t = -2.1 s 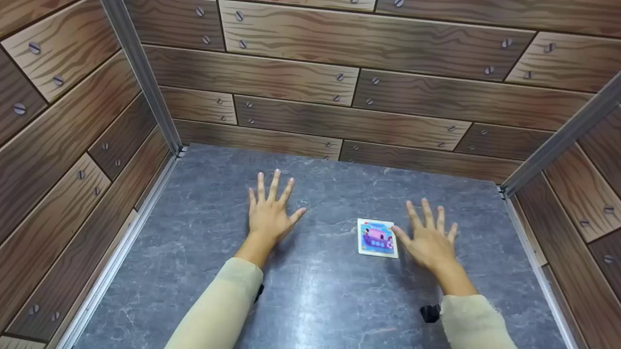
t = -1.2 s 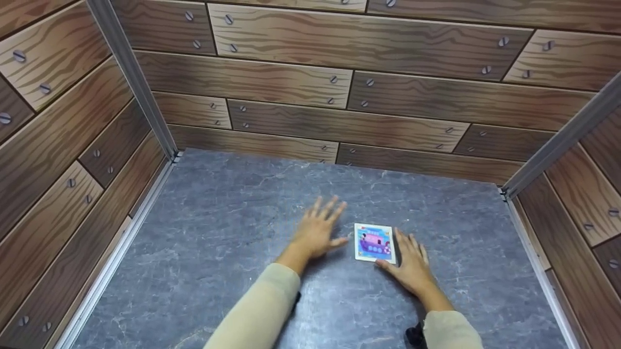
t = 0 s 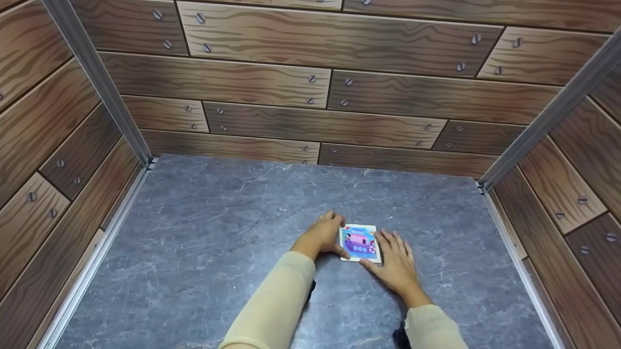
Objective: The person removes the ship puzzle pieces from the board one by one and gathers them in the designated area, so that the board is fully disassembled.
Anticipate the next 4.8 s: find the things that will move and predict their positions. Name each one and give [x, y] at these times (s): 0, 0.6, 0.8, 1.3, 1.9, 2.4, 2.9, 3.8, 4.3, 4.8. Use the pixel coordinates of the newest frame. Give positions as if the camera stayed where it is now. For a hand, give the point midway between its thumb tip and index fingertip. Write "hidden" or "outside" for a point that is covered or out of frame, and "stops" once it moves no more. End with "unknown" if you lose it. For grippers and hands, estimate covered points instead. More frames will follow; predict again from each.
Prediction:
left hand: [356, 244] [363, 243] [367, 243] [367, 241] [364, 240] [363, 241] [363, 241] [369, 242] [373, 240] [374, 241]

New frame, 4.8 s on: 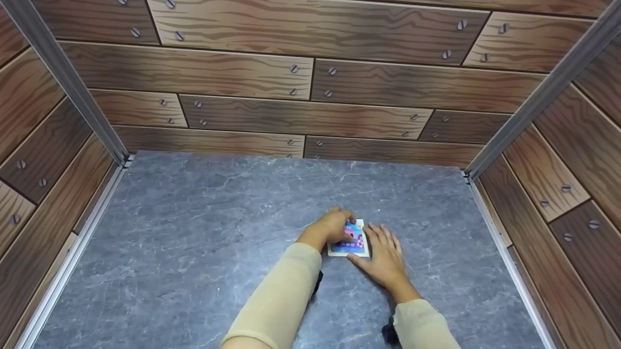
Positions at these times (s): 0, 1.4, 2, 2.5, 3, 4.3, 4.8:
left hand: [362, 235] [361, 234] [358, 235] [357, 235] [345, 234] stops

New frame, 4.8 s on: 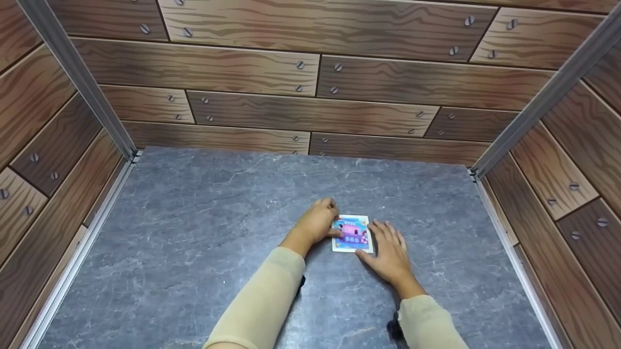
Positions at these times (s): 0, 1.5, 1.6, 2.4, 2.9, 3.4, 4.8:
left hand: [348, 232] [348, 232] [349, 231] [351, 230] [352, 230] [365, 231] [366, 229]

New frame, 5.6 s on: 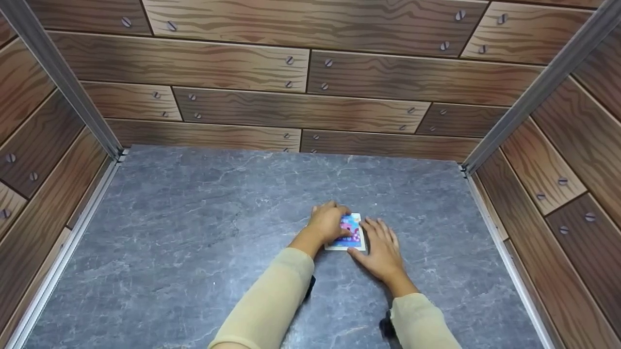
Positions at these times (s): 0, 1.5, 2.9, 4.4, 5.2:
light blue corner puzzle piece: [354, 222] [353, 222] [347, 218] [310, 217] [300, 219]
left hand: [359, 227] [358, 224] [357, 220] [319, 219] [310, 220]

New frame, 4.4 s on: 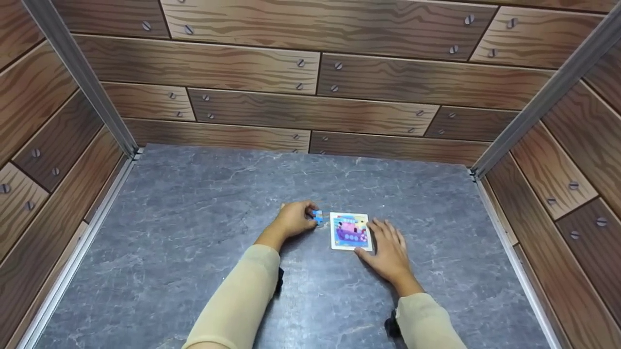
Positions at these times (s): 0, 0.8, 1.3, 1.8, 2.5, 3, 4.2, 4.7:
left hand: [326, 219] [317, 220] [315, 222] [316, 214] [354, 222] stops

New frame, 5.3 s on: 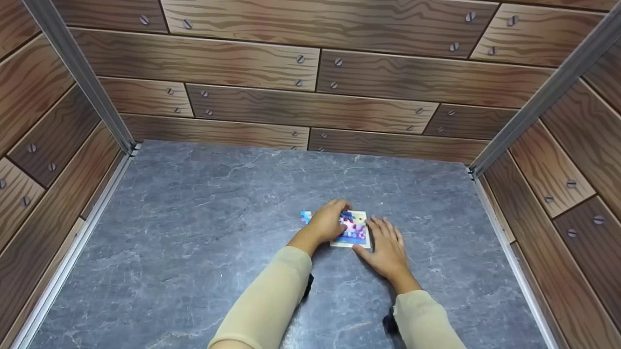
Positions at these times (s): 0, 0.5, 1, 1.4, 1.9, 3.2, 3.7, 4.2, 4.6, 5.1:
blue and pink puzzle piece: [346, 216] [346, 217] [346, 216] [348, 217] [348, 218] [344, 213] [333, 209] [294, 210] [287, 213] [284, 216]
left hand: [357, 221] [357, 219] [356, 217] [356, 216] [358, 220] [352, 218] [338, 214] [302, 216] [294, 218] [291, 221]

